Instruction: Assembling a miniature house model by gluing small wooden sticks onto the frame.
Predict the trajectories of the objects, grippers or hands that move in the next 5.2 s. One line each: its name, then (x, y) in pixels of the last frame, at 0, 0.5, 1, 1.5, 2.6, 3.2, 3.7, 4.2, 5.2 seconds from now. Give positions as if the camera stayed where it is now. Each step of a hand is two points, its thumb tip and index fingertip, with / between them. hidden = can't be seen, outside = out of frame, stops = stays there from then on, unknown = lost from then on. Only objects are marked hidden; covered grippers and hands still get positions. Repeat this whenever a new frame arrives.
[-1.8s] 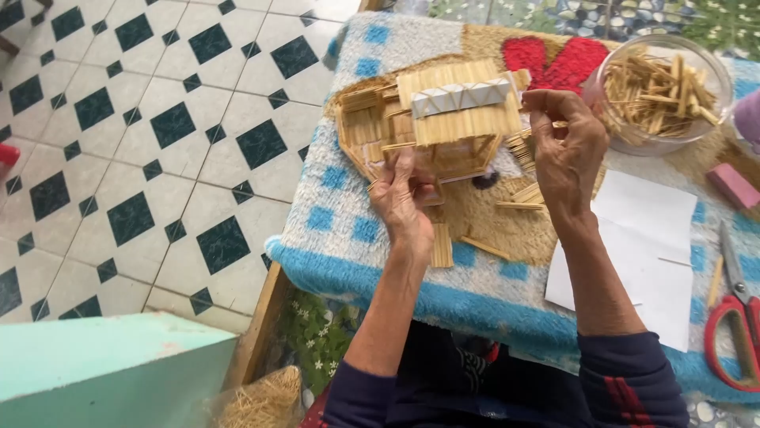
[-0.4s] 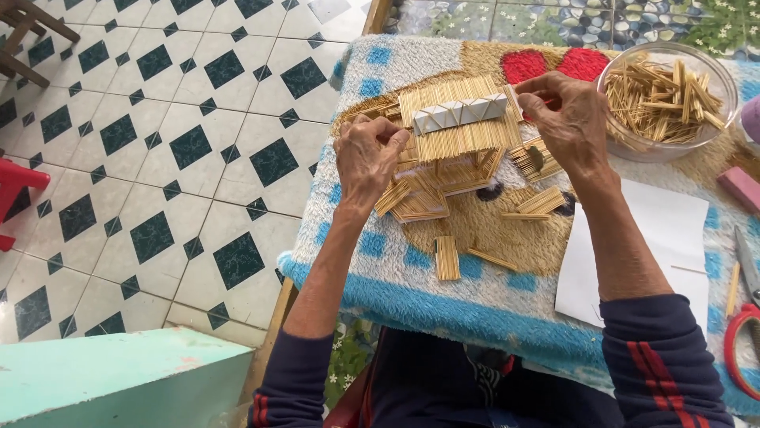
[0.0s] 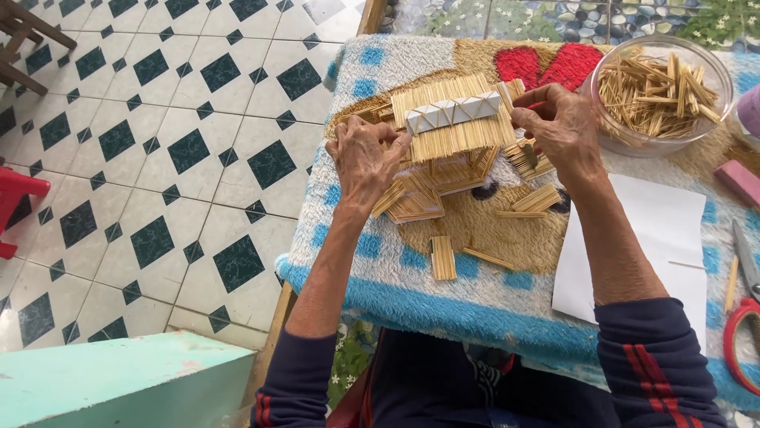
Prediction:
left hand: (403, 138)/(400, 148) (405, 138)/(401, 148) (403, 139)/(400, 148) (379, 118)/(377, 125) (390, 120)/(386, 125) (390, 122)/(390, 125) (384, 121)/(382, 131) (353, 88)/(350, 80) (281, 135)/(288, 132)
right hand: (513, 111)/(517, 103) (507, 110)/(516, 102) (505, 110)/(515, 99) (502, 110)/(514, 97) (501, 116)/(501, 104) (499, 112)/(506, 99) (496, 115)/(504, 102) (503, 107)/(512, 98) (489, 90)/(500, 107)

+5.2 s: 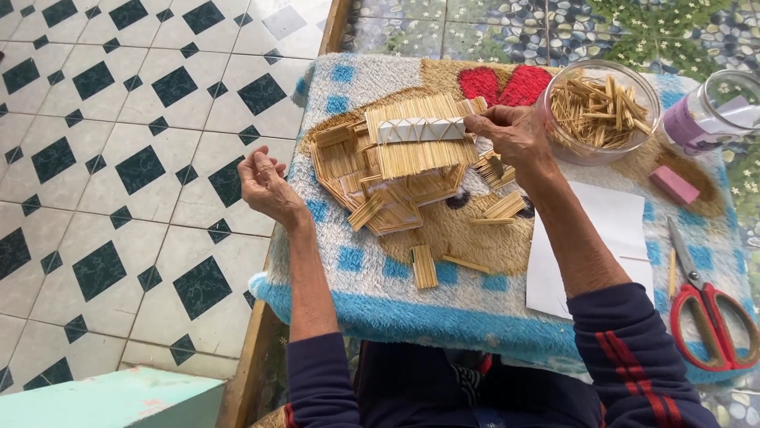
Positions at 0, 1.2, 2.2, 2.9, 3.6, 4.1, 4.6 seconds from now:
white folded paper roof ridge: (420, 131) (475, 241) (484, 247) stops
left hand: (256, 154)/(263, 150) (260, 156)/(268, 151) (289, 145)/(294, 141) (367, 120)/(357, 115) (363, 123)/(357, 112) (359, 123)/(354, 115) (346, 125)/(350, 119)
right hand: (461, 109)/(471, 125) (520, 221)/(516, 226) (462, 90)/(462, 85) (451, 103)/(455, 96) (446, 102)/(451, 94) (442, 106)/(447, 98) (445, 101)/(446, 100)

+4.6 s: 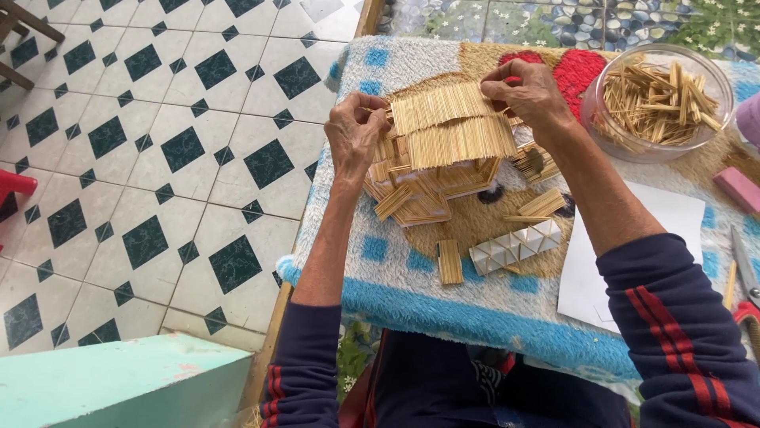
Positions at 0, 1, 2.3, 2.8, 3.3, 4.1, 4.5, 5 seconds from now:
left hand: (379, 111)/(384, 105) (427, 166)/(422, 149) (418, 160)/(415, 155) (371, 168)/(367, 162) (339, 175)/(343, 166) (352, 175)/(357, 172) stops
right hand: (486, 87)/(487, 85) (503, 124)/(513, 115) (500, 121)/(503, 112) (520, 112)/(525, 118) (434, 215)/(412, 187) (452, 190)/(449, 185) (417, 211)/(392, 179) (402, 208)/(390, 175)

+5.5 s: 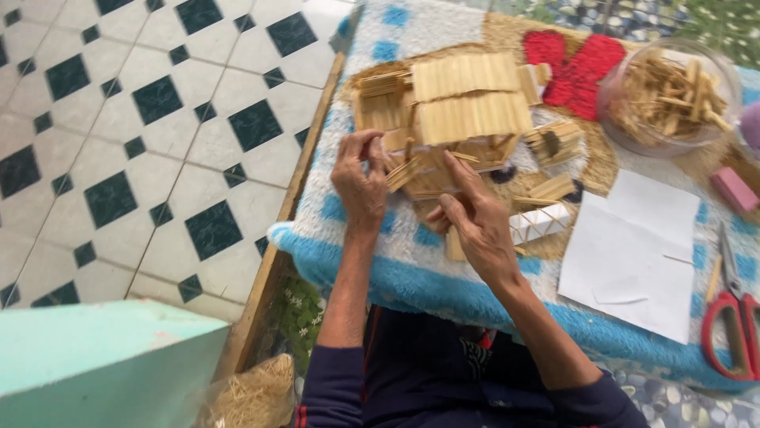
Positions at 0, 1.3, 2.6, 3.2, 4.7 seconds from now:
left hand: (373, 138)/(380, 136) (392, 131)/(397, 127) stops
right hand: (445, 195)/(446, 150) (708, 71)/(712, 72) outside outside outside

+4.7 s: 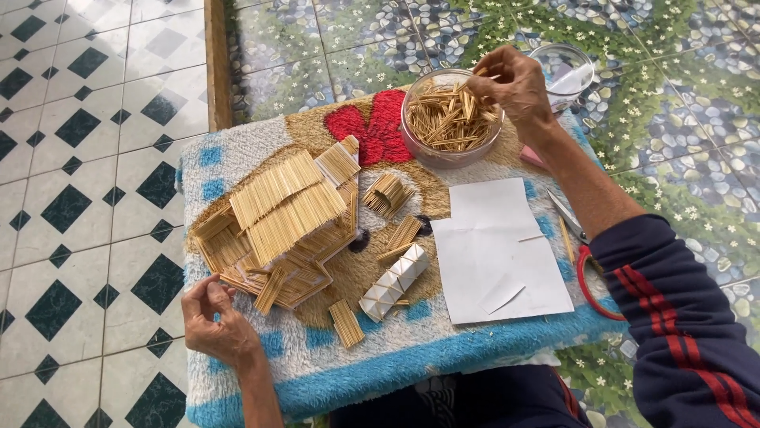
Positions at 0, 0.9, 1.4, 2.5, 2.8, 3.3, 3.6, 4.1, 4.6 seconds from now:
wooden stick roof panel: (297, 221) (297, 221) (297, 221) (288, 221) (286, 225) stops
narrow wooden stick strip: (484, 81) (361, 207) (277, 291) (256, 297) (246, 296) (239, 291) (233, 289) stops
left hand: (208, 285)/(215, 278) (186, 303)/(197, 291) (256, 317)/(252, 308) (258, 297)/(261, 299) (249, 296)/(255, 294) (239, 295)/(244, 291) (237, 292)/(242, 287) stops
right hand: (472, 80)/(480, 71) (391, 203)/(396, 202) (289, 287)/(304, 269) (296, 281)/(265, 280) (296, 283)/(256, 283) (287, 288)/(246, 290) stops

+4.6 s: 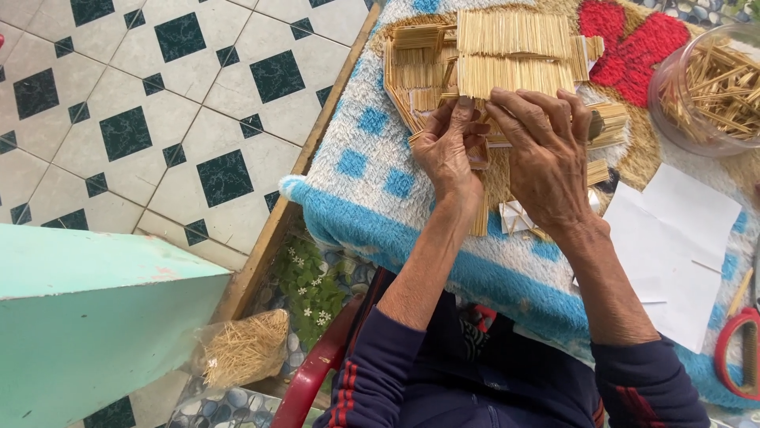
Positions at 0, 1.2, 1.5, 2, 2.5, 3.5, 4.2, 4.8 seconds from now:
wooden stick roof panel: (513, 34) (513, 34) (513, 34) (503, 38) (504, 43) (505, 78) stops
wooden stick roof panel: (514, 76) (516, 84) (516, 84) (516, 84) (516, 84) (500, 107) (492, 101) (506, 99)
narrow wooden stick strip: (458, 97) (490, 127) (376, 75) (338, 58) (345, 59) stops
left hand: (471, 100)/(464, 101) (490, 121)/(486, 114) (361, 66)/(368, 61) (321, 48)/(339, 44) (325, 48)/(341, 42) (329, 47)/(346, 44) stops
right hand: (518, 131)/(487, 108) (578, 111)/(592, 81) (569, 47)/(583, 0) (509, 56)/outside (531, 43)/outside (520, 91)/(524, 63) (532, 79)/(529, 78) (528, 86)/(523, 78)

